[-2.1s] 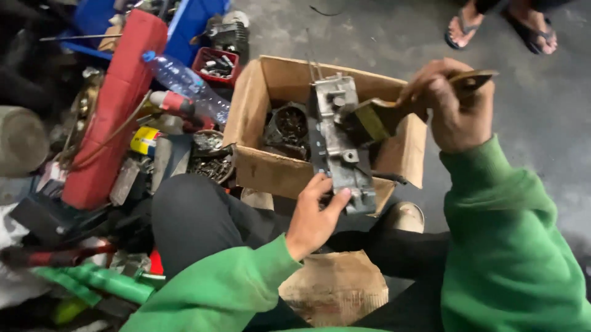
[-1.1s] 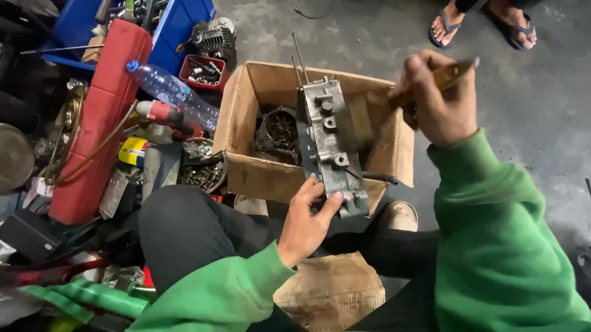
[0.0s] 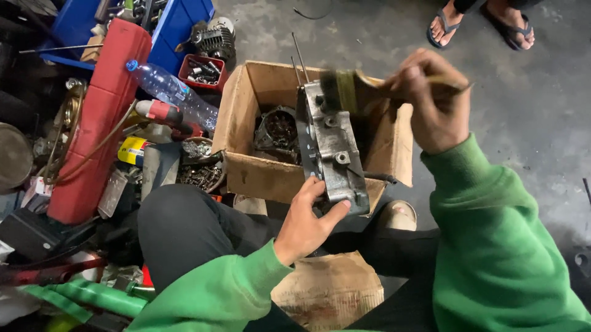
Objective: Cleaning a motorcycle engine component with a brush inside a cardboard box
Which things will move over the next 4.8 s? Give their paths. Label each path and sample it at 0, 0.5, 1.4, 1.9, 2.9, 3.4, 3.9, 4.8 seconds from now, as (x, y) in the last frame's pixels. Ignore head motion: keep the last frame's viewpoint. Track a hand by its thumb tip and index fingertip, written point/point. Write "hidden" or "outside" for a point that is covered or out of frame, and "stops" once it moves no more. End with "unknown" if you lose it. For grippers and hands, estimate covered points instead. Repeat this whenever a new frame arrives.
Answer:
wide paintbrush with wooden handle: (383, 90) (374, 81) (408, 90) (382, 67) (395, 83) (396, 87) (396, 94) (398, 96)
left hand: (347, 201)/(326, 200) (348, 201)/(340, 208) (343, 203)/(326, 200) (345, 203)/(332, 212) (313, 114)/(316, 112) (309, 114)/(314, 113) (293, 118)/(299, 111) (301, 164)/(307, 139)
right hand: (408, 69)/(399, 93) (378, 91)/(372, 87) (410, 53)/(395, 80) (398, 62)/(385, 66) (393, 70)/(390, 72) (395, 71)/(396, 72) (399, 70)/(401, 81) (411, 68)/(404, 84)

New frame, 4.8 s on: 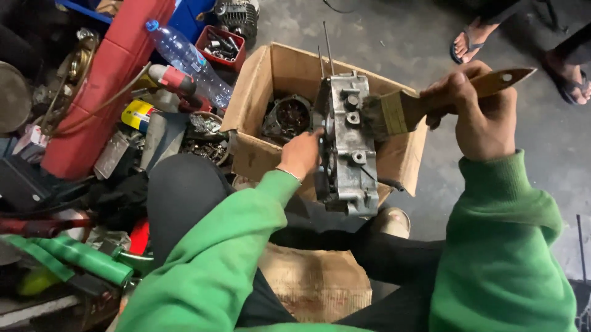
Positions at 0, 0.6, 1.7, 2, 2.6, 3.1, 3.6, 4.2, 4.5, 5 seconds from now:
wide paintbrush with wooden handle: (434, 101) (440, 113) (434, 113) (435, 121) (433, 135) (434, 129) (437, 141) (433, 127) (438, 139) (440, 106)
left hand: (311, 156)/(320, 132) (327, 135)/(321, 132) (340, 122)/(340, 120) (340, 122)/(337, 119) (339, 122)/(338, 119) (340, 121)/(337, 119) (340, 121)/(335, 120) (346, 120)/(332, 123) stops
right hand: (455, 74)/(442, 91) (451, 74)/(438, 103) (438, 83)/(434, 104) (439, 88)/(430, 117) (428, 109)/(426, 131) (432, 105)/(428, 122) (420, 137)/(422, 153) (431, 94)/(424, 113) (424, 111)/(429, 138) (443, 81)/(435, 99)

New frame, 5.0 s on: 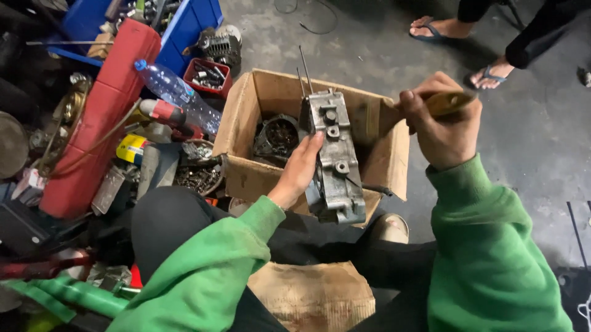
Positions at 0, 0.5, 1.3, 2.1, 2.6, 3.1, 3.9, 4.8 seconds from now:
wide paintbrush with wooden handle: (406, 113) (402, 124) (397, 122) (396, 129) (402, 116) (404, 124) (402, 128) (395, 123)
left hand: (324, 131)/(313, 136) (324, 129)/(310, 136) (319, 133)/(311, 132) (318, 132)/(305, 133) (323, 132)/(309, 137) (318, 129)/(308, 136) (311, 137)/(309, 136) (325, 152)/(319, 141)
right hand: (405, 90)/(401, 107) (391, 104)/(398, 127) (390, 106)/(384, 112) (391, 110)/(384, 127) (391, 99)/(392, 123) (393, 96)/(395, 125) (397, 101)/(396, 127) (387, 102)/(385, 121)

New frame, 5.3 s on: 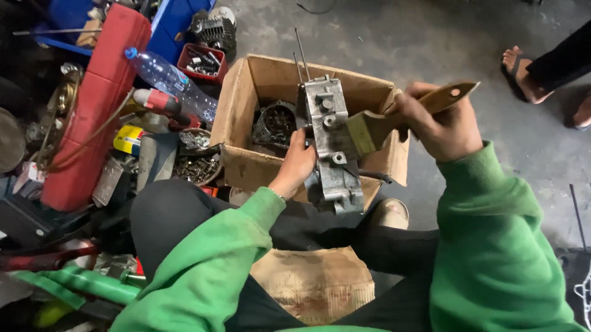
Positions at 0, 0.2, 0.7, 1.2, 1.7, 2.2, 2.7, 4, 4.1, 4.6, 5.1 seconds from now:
wide paintbrush with wooden handle: (402, 118) (403, 98) (409, 132) (419, 139) (416, 139) (416, 145) (415, 172) (417, 161) (416, 160) (415, 165) (420, 172)
left hand: (317, 139)/(299, 129) (321, 138)/(299, 128) (324, 138)/(312, 127) (309, 123)/(304, 122) (347, 192)/(314, 171) (333, 189)/(318, 179) (334, 188)/(320, 179) (343, 205)/(317, 178) (342, 205)/(316, 179) (352, 198)/(326, 176) (343, 188)/(321, 178)
right hand: (399, 96)/(398, 116) (413, 83)/(405, 97) (411, 129)/(402, 126) (419, 130)/(409, 134) (414, 133)/(406, 134) (423, 123)/(410, 142) (424, 146)/(419, 164) (432, 130)/(416, 150) (434, 129)/(417, 149) (434, 129)/(417, 156) (434, 133)/(415, 159)

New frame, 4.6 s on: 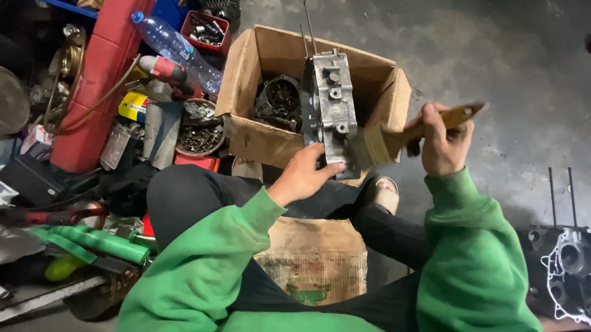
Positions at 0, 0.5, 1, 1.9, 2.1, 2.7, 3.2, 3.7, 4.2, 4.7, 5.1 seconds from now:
gray metal engine crankcase half: (331, 115) (333, 116) (333, 116) (328, 118) (328, 122) (325, 127) (334, 139) (330, 133) (326, 130) (330, 124) (336, 123)
wide paintbrush with wooden handle: (411, 136) (415, 141) (414, 129) (422, 126) (422, 124) (421, 121) (442, 117) (426, 117) (417, 117) (413, 113) (431, 100)
left hand: (353, 163)/(330, 144) (345, 155)/(325, 147) (342, 141)/(323, 140) (328, 143)/(322, 164) (322, 141)/(317, 166) (324, 133)/(316, 153) (336, 145)/(327, 164) (337, 128)/(335, 136) (324, 117)/(329, 122) (351, 143)/(336, 116) (341, 141)/(330, 122)
right hand: (430, 103)/(413, 128) (430, 106)/(411, 130) (436, 99)/(415, 120) (445, 102)/(417, 121) (461, 97)/(424, 116) (458, 97)/(424, 114) (476, 90)/(440, 109) (457, 92)/(425, 108) (437, 94)/(412, 109) (430, 94)/(411, 106) (453, 83)/(432, 93)

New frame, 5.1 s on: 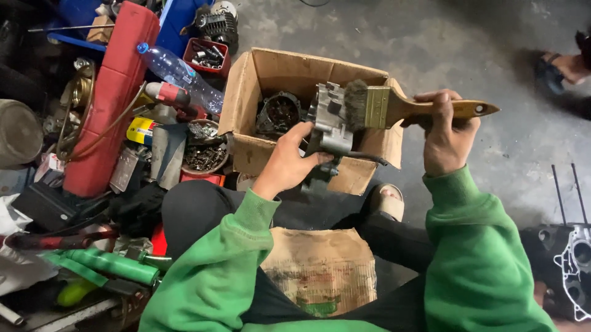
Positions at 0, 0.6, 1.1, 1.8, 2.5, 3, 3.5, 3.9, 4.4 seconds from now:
gray metal engine crankcase half: (330, 135) (331, 138) (332, 134) (335, 137) (334, 137) (336, 138) (340, 138) (340, 136) (338, 144)
wide paintbrush with wooden handle: (417, 108) (412, 97) (421, 101) (398, 117) (395, 116) (408, 113) (424, 105) (435, 98) (432, 108)
left hand: (335, 151)/(324, 134) (339, 164)/(327, 140) (334, 160)/(331, 136) (337, 163)/(325, 138) (334, 165)/(324, 151) (337, 166)/(328, 153) (337, 168)/(322, 157) (333, 164)/(324, 151) (335, 155)/(307, 166)
right hand: (437, 90)/(418, 101) (423, 77)/(420, 92) (425, 97)/(419, 98) (409, 102)/(399, 105) (397, 109)/(393, 109) (415, 95)/(408, 104) (433, 86)/(428, 94) (442, 83)/(437, 92) (444, 87)/(436, 96)

